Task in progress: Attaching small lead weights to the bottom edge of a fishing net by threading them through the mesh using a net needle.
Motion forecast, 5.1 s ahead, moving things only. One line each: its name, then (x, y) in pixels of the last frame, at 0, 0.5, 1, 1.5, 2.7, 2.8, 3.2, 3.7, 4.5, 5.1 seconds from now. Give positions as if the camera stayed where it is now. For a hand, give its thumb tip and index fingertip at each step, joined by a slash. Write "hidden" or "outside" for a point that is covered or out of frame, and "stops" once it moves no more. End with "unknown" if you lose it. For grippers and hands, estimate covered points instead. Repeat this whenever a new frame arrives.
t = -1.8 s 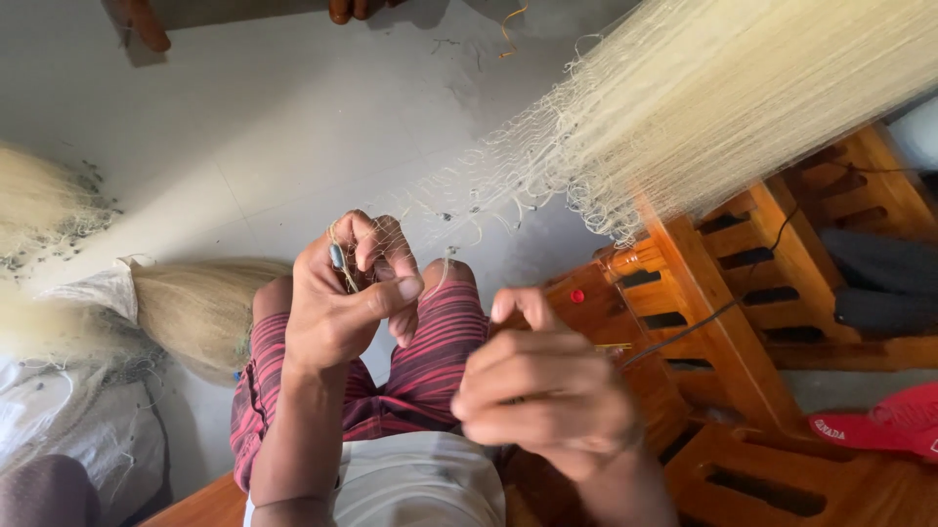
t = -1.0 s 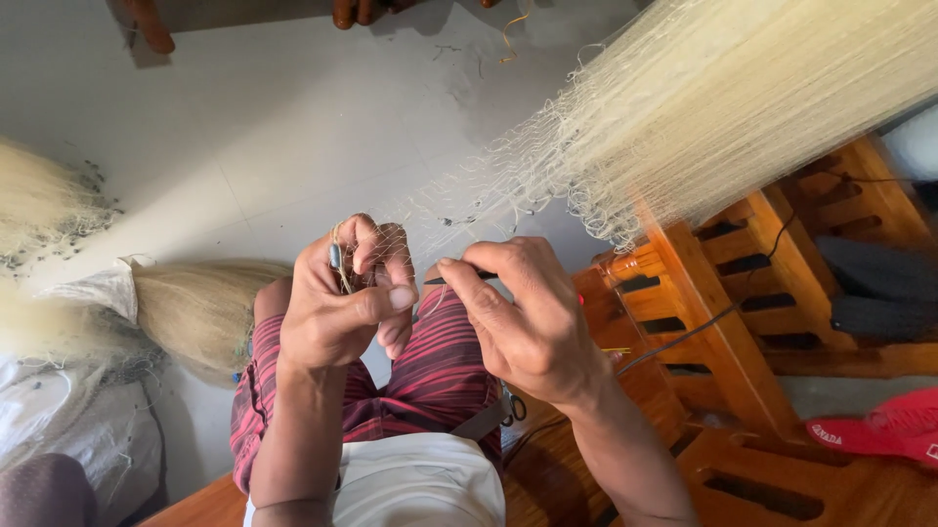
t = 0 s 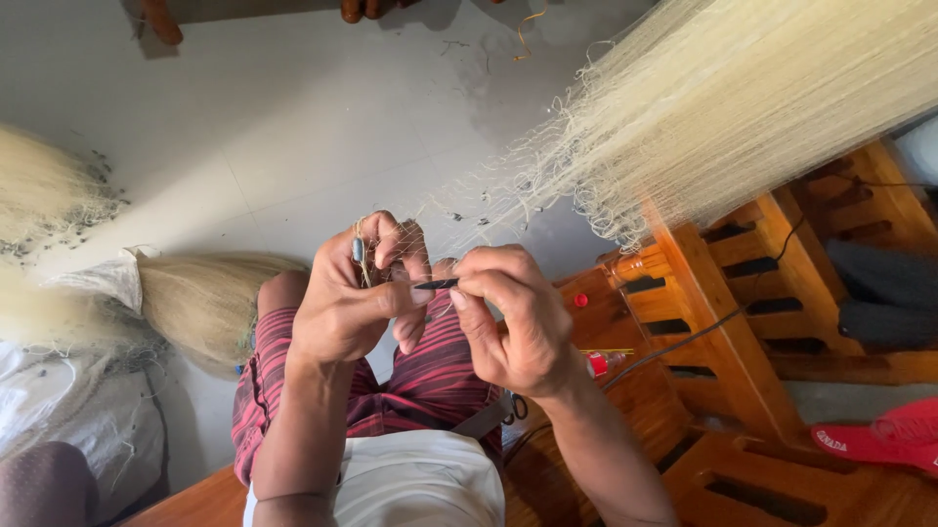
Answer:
cream fishing net with lead weights: (645, 120) (652, 123) (660, 119) (666, 123) (659, 131) (660, 130) (649, 129) (630, 135) (648, 132) (651, 137)
dark net needle: (454, 283) (558, 363) (492, 272) (493, 277) (509, 348) (506, 349) (504, 355) (473, 383) (448, 390) (462, 376)
left hand: (425, 292)/(378, 273) (444, 284)/(405, 270) (420, 265)/(392, 270) (426, 254)/(383, 264) (431, 291)/(387, 278) (427, 295)/(385, 277) (426, 296)/(384, 279) (433, 301)/(393, 297) (407, 302)/(369, 301) (397, 276)/(357, 277)
right hand: (457, 288)/(460, 279) (585, 411)/(580, 383) (487, 267)/(480, 251) (464, 257)/(465, 243) (476, 335)/(471, 327) (472, 334)/(466, 324) (473, 340)/(466, 330) (442, 364)/(435, 353) (417, 366)/(411, 352) (440, 375)/(434, 348)

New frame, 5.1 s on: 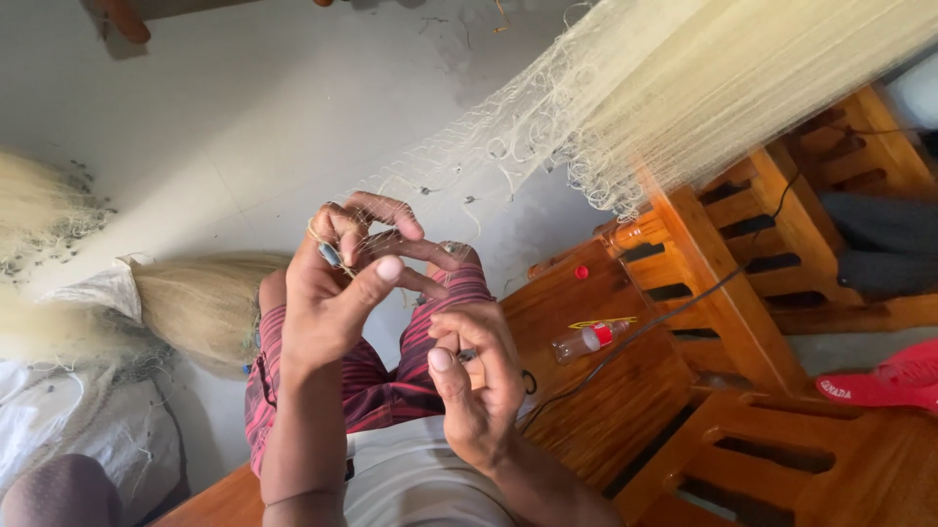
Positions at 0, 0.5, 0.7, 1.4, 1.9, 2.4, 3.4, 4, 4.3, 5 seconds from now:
cream fishing net with lead weights: (639, 94) (605, 95) (589, 100) (557, 106) (574, 102) (583, 105) (578, 107) (601, 93) (632, 89) (660, 86)
dark net needle: (466, 354) (504, 333) (485, 291) (419, 316) (359, 433) (398, 379) (437, 388) (483, 384) (539, 337) (490, 338)
left hand: (391, 259)/(351, 264) (403, 266)/(352, 272) (402, 279)/(355, 285) (398, 307)/(355, 304) (388, 300)/(345, 301) (386, 300)/(347, 302) (384, 307)/(338, 304) (393, 290)/(343, 298) (400, 292)/(357, 297) (407, 293)/(357, 295)
right hand: (444, 355)/(435, 329) (499, 348)/(492, 307) (501, 289)/(484, 277) (434, 314)/(434, 304) (380, 514)/(355, 508) (409, 350)/(421, 329) (437, 383)/(430, 367) (508, 444)/(507, 423) (514, 327)/(512, 303) (460, 333)/(451, 318)

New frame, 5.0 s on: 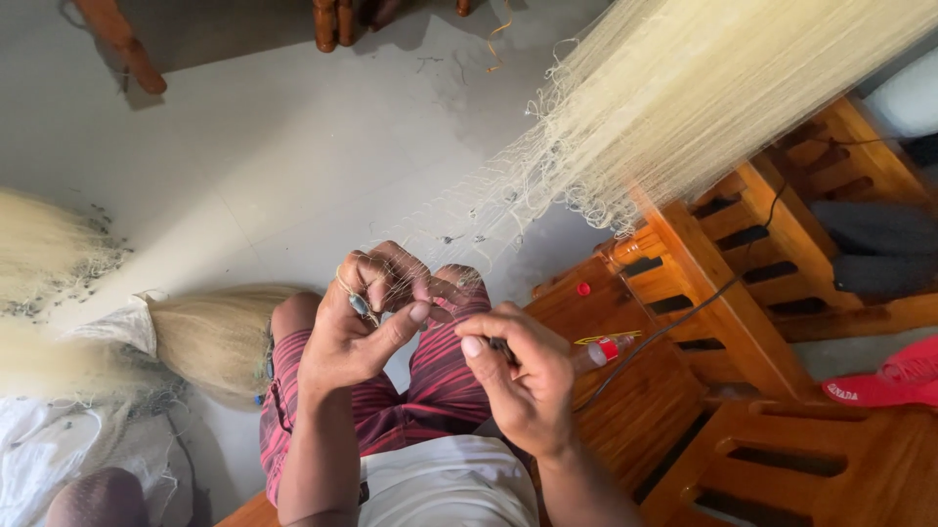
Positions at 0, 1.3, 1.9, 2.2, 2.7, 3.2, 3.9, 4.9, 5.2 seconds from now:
cream fishing net with lead weights: (636, 111) (604, 122) (599, 125) (591, 127) (590, 130) (590, 135) (582, 130) (598, 123) (591, 126)
dark net needle: (498, 344) (455, 377) (483, 368) (484, 366) (463, 387) (454, 386) (466, 383) (448, 383) (467, 342)
left hand: (419, 306)/(374, 309) (429, 335)/(390, 333) (415, 322)/(378, 320) (407, 330)/(370, 322) (422, 324)/(372, 322) (423, 336)/(378, 335) (412, 330)/(365, 329) (431, 338)/(369, 327) (411, 324)/(354, 322)
right hand: (470, 340)/(461, 327) (436, 364)/(427, 364) (458, 363)/(449, 359) (463, 362)/(454, 361) (440, 381)/(432, 368) (434, 372)/(427, 364) (445, 376)/(436, 368) (422, 379)/(414, 363) (450, 343)/(446, 321)

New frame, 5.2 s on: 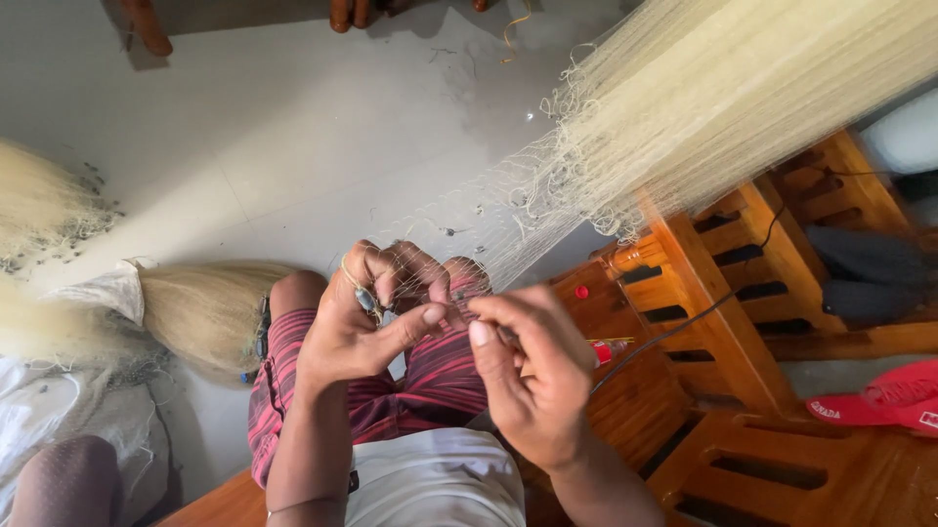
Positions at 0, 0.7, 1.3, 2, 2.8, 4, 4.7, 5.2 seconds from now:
dark net needle: (495, 328) (483, 294) (469, 291) (518, 305) (489, 290) (475, 296) (467, 310) hidden
left hand: (436, 307)/(380, 300) (427, 283)/(377, 280) (445, 293)/(407, 280) (441, 272)/(388, 270) (435, 286)/(383, 277) (446, 297)/(396, 285) (465, 318)/(417, 292) (450, 305)/(404, 297)
right hand: (479, 327)/(475, 305) (487, 298)/(474, 273) (452, 297)/(449, 275) (501, 314)/(490, 297) (490, 295)/(489, 280) (485, 295)/(487, 294) (444, 318)/(444, 295) (579, 393)/(578, 372)

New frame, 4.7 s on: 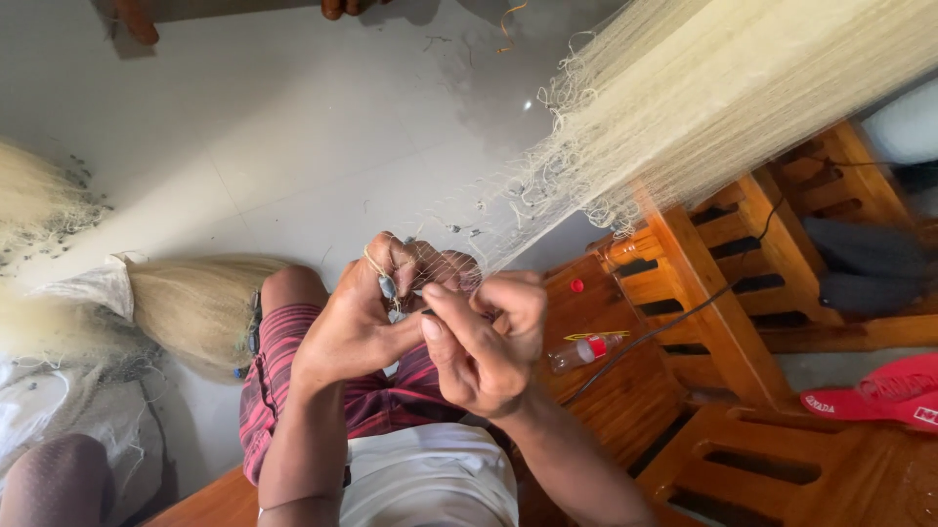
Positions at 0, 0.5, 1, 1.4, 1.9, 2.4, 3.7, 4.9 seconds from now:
cream fishing net with lead weights: (636, 111) (639, 113) (642, 111) (652, 111) (648, 114) (627, 121) (716, 98) (714, 99)
dark net needle: (457, 309) hidden hidden hidden hidden hidden (451, 311) (426, 327)
left hand: (457, 316)/(408, 289) (441, 304)/(393, 296) (442, 297)/(393, 290) (441, 303)/(393, 294) (439, 312)/(392, 302) (429, 343)/(391, 330) (439, 304)/(395, 271) (414, 292)/(370, 272)
right hand: (434, 317)/(433, 294) (573, 396)/(572, 373) (475, 308)/(484, 302) (510, 298)/(514, 294) (470, 362)/(461, 347) (438, 381)/(430, 370) (458, 328)/(463, 310) (521, 377)/(529, 363)

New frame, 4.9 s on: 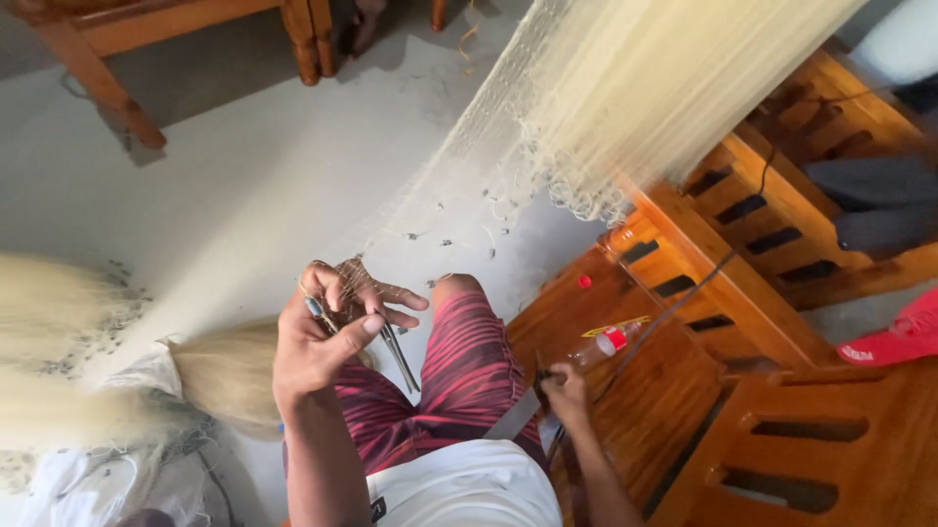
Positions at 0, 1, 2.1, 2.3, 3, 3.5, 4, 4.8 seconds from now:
cream fishing net with lead weights: (607, 91) (598, 89) (586, 102) (584, 104) (574, 98) (573, 100) (586, 94) (625, 114)
dark net needle: (397, 353) (396, 357) (398, 357) (397, 357) (399, 348) (405, 340) (413, 326) hidden
black-handled scissors: (544, 379) (457, 285) (441, 289) (440, 290) (559, 347) (541, 399) stops
left hand: (380, 323)/(335, 313) (390, 331)/(344, 322) (406, 332)/(352, 321) (401, 331)/(354, 322) (381, 317)/(343, 307) (390, 308)/(351, 308) (381, 297)/(368, 286) (261, 251)/(295, 249)
right hand: (546, 382)/(552, 367) (470, 286)/(447, 281) (462, 289)/(436, 288) (461, 288)/(439, 288) (560, 353)/(563, 342) (543, 350)/(546, 343) (409, 346)/(410, 326) (437, 301)/(420, 297)

